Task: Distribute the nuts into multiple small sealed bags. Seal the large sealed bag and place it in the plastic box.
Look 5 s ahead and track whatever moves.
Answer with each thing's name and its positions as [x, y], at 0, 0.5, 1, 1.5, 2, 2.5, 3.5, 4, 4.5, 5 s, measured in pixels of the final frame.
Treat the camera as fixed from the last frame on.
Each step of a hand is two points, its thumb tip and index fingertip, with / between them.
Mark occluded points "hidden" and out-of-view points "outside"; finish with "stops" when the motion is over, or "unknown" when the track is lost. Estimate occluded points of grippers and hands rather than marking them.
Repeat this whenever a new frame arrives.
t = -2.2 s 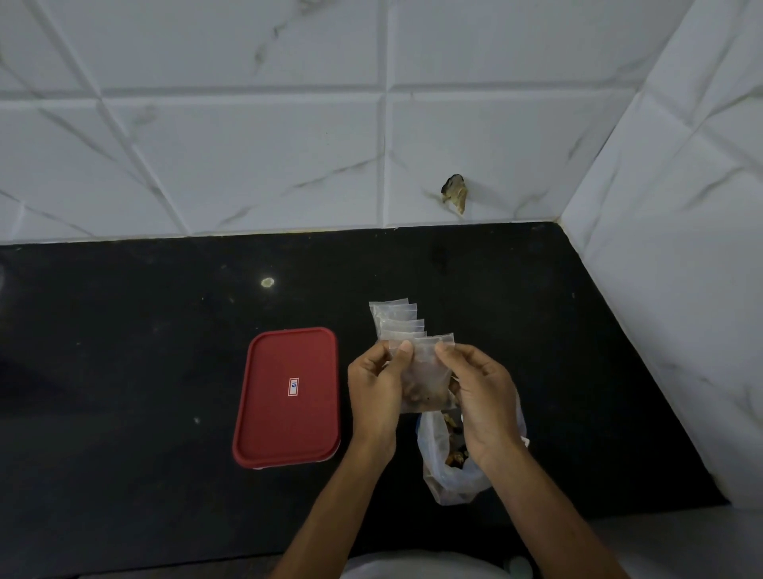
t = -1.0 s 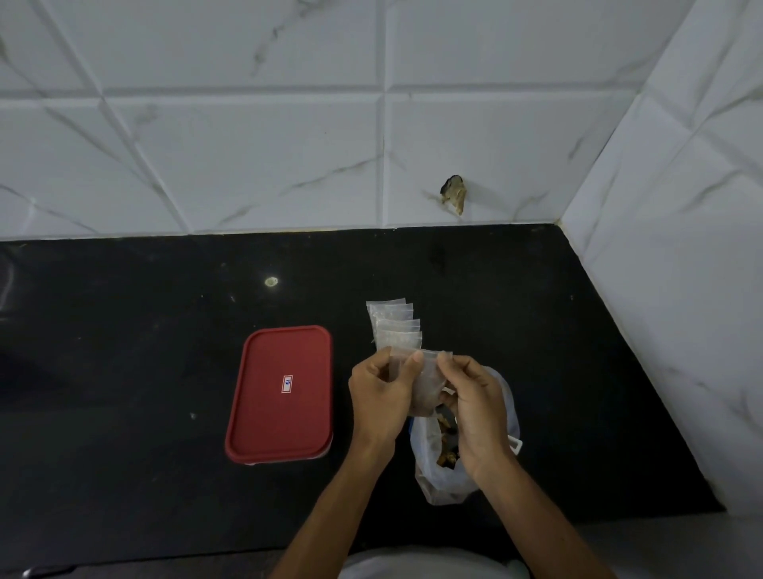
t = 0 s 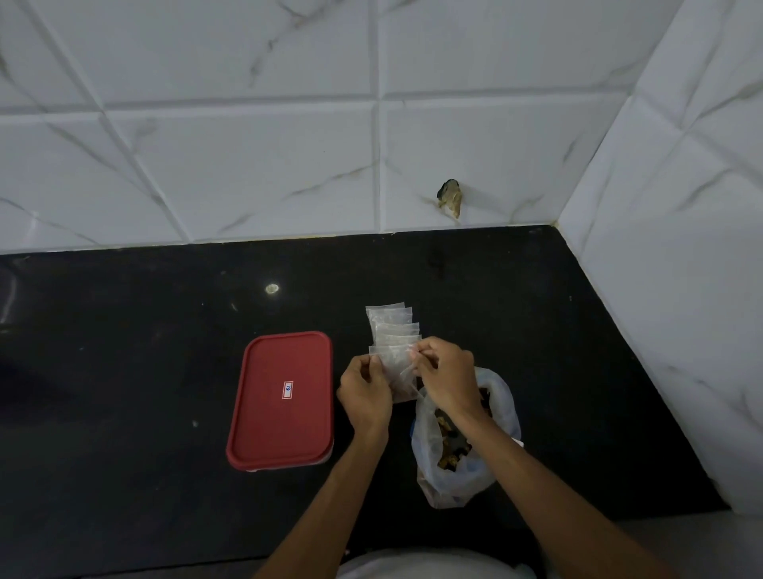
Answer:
white measuring spoon: hidden hidden [489, 426] [495, 403] [586, 384] [597, 386] [571, 380] stops
large blue-zip bag of nuts: [454, 442] [454, 442] [454, 442] [454, 442] [454, 442] [454, 442] [474, 428] stops
left hand: [372, 358]/[379, 359] [378, 363]/[380, 359] [445, 387]/[451, 386] [460, 403]/[462, 398] [559, 405]/[577, 396] [549, 387]/[558, 372] [445, 422]/[442, 422] [457, 383]/[463, 393] [464, 367]/[471, 381] [465, 364]/[464, 361]
right hand: [415, 354]/[410, 351] [416, 360]/[413, 356] [475, 402]/[468, 400] [480, 414]/[480, 402] [555, 393]/[553, 392] [565, 388]/[565, 384] [502, 411]/[511, 376] [511, 400]/[501, 395] [500, 369]/[497, 373] [495, 378]/[500, 374]

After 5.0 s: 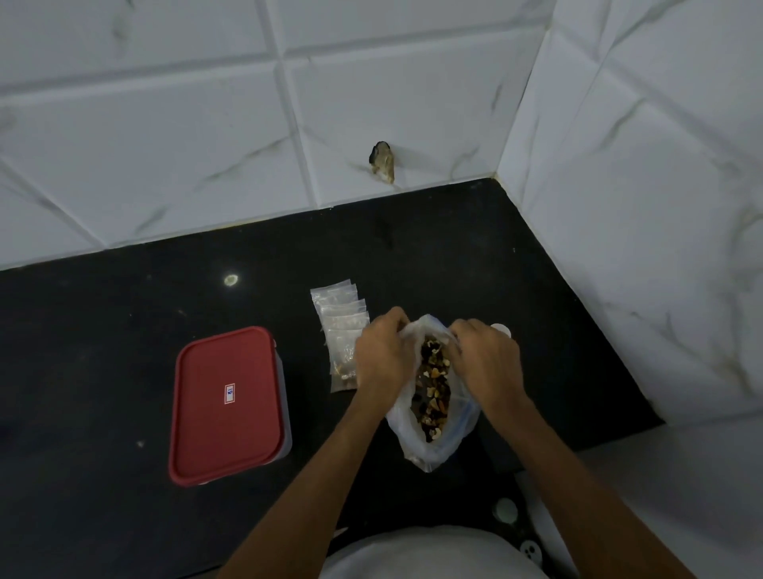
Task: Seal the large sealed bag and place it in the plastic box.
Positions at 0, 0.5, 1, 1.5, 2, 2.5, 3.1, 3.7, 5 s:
left hand: [414, 334]/[411, 332] [421, 314]/[424, 329] [420, 327]/[415, 329] [423, 325]/[413, 317] [413, 321]/[417, 303] [415, 318]/[421, 300] [411, 306]/[401, 306] [410, 350]/[406, 337] [398, 371]/[385, 378]
right hand: [444, 343]/[449, 338] [429, 322]/[425, 319] [434, 328]/[434, 314] [431, 329]/[429, 322] [429, 321]/[423, 313] [429, 329]/[430, 324] [443, 343]/[437, 339] [448, 350]/[452, 344] [451, 388]/[456, 378]

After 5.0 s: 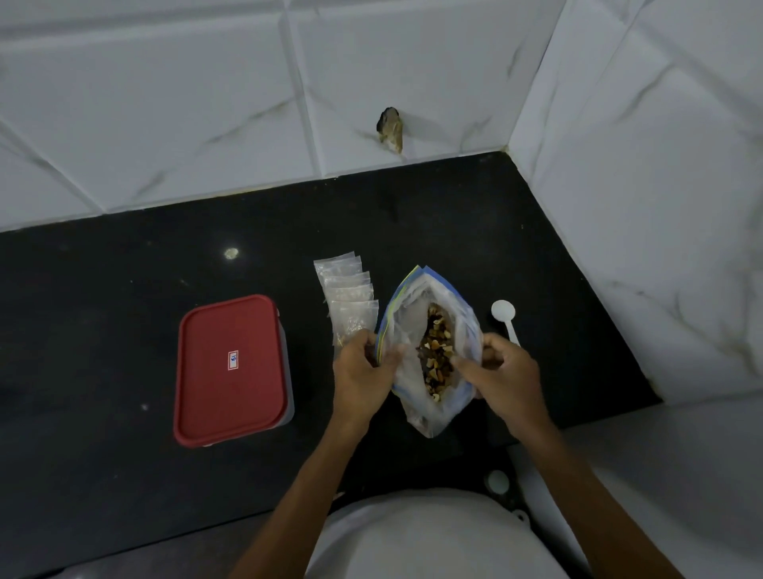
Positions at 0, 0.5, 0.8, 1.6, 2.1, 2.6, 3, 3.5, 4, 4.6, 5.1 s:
large blue-zip bag of nuts: [432, 351] [433, 349] [429, 345] [442, 344] [450, 345] [452, 344] [454, 347] [462, 349] [460, 353] [465, 344] [475, 328]
left hand: [402, 343]/[388, 350] [431, 400]/[426, 382] [424, 386]/[424, 378] [435, 390]/[440, 378] [426, 366]/[416, 329] [442, 348]/[425, 352] [437, 351]/[437, 343] [441, 322]/[443, 313] [448, 298]/[444, 282] [438, 288]/[451, 259] [446, 277]/[453, 231]
right hand: [455, 361]/[460, 351] [449, 350]/[451, 344] [446, 386]/[447, 356] [472, 366]/[462, 367] [471, 367]/[487, 340] [485, 360]/[494, 341] [481, 335]/[469, 333] [498, 342]/[500, 327] [480, 336]/[499, 285] [489, 299]/[492, 301] [503, 283]/[514, 301]

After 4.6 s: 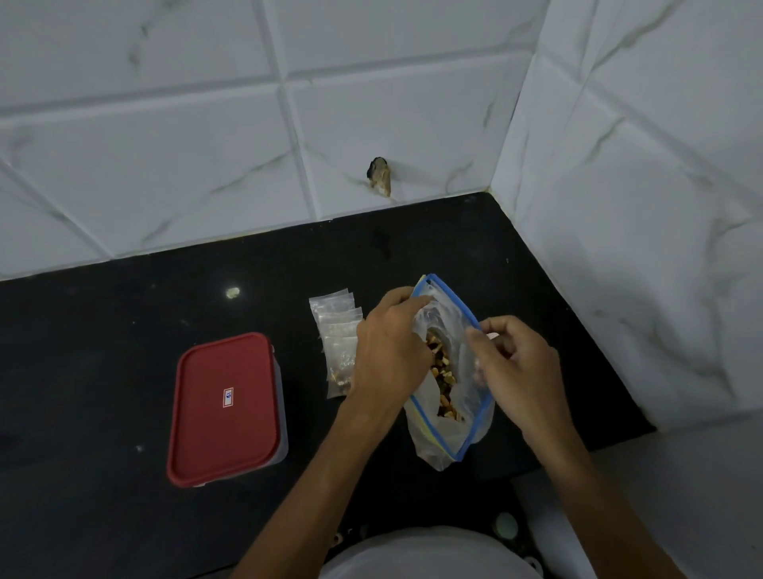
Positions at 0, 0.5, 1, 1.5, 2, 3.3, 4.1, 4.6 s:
large blue-zip bag of nuts: [449, 374] [457, 358] [455, 353] [449, 356] [444, 351] [442, 363] [450, 360] [456, 356]
left hand: [422, 321]/[433, 293] [428, 310]/[432, 268] [456, 387]/[419, 299] [445, 385]/[449, 308] [440, 354]/[433, 297] [417, 264]/[412, 237] [416, 241]/[418, 232] [392, 230]/[402, 238]
right hand: [469, 330]/[472, 332] [480, 314]/[490, 331] [481, 305]/[487, 315] [451, 291]/[459, 306] [457, 366]/[454, 350] [468, 404]/[482, 382] [485, 400]/[500, 411] [522, 382]/[539, 374]

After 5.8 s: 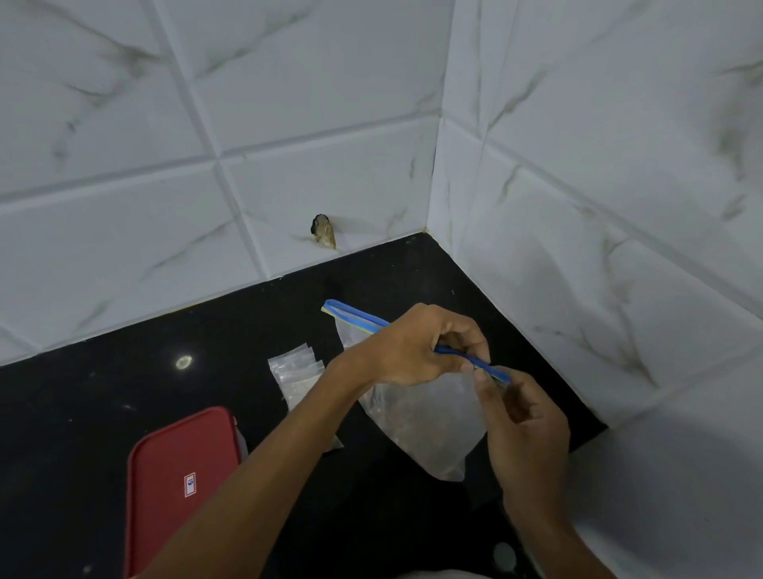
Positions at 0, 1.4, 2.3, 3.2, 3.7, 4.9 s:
large blue-zip bag of nuts: [420, 404] [414, 403] [402, 401] [400, 403] [401, 418] [388, 419]
left hand: [467, 361]/[478, 351] [400, 340]/[401, 315] [359, 324]/[347, 295] [358, 311]/[356, 301] [412, 352]/[394, 370] [405, 378]/[392, 388]
right hand: [476, 381]/[480, 375] [443, 371]/[452, 362] [415, 365]/[422, 364] [421, 373]/[414, 387] [410, 397]/[402, 414] [412, 423]/[419, 410]

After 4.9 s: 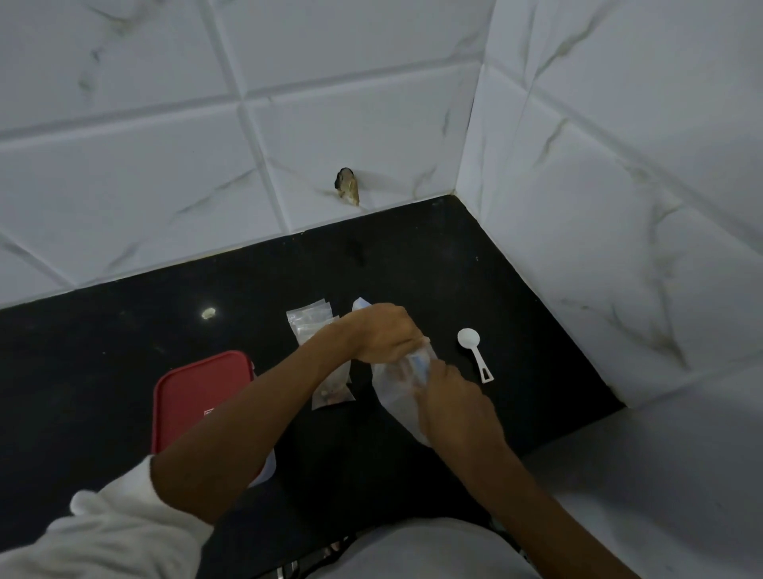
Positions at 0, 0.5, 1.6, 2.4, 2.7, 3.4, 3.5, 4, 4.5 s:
large blue-zip bag of nuts: [401, 377] [407, 381] [404, 382] [410, 389] [414, 390] [412, 378] [412, 380] [409, 356] [408, 357]
left hand: [421, 339]/[407, 348] [407, 344]/[409, 341] [418, 362]/[418, 355] [426, 372]/[415, 363] [406, 371]/[421, 366] [413, 394]/[393, 366] [413, 388]/[391, 359] [412, 348]/[396, 327] [416, 345]/[407, 312]
right hand: [424, 382]/[432, 371] [421, 367]/[435, 378] [424, 391]/[427, 370] [424, 390]/[427, 381] [433, 382]/[434, 385] [415, 416]/[438, 372] [416, 408]/[437, 357] [416, 364]/[422, 332] [415, 390]/[422, 355]

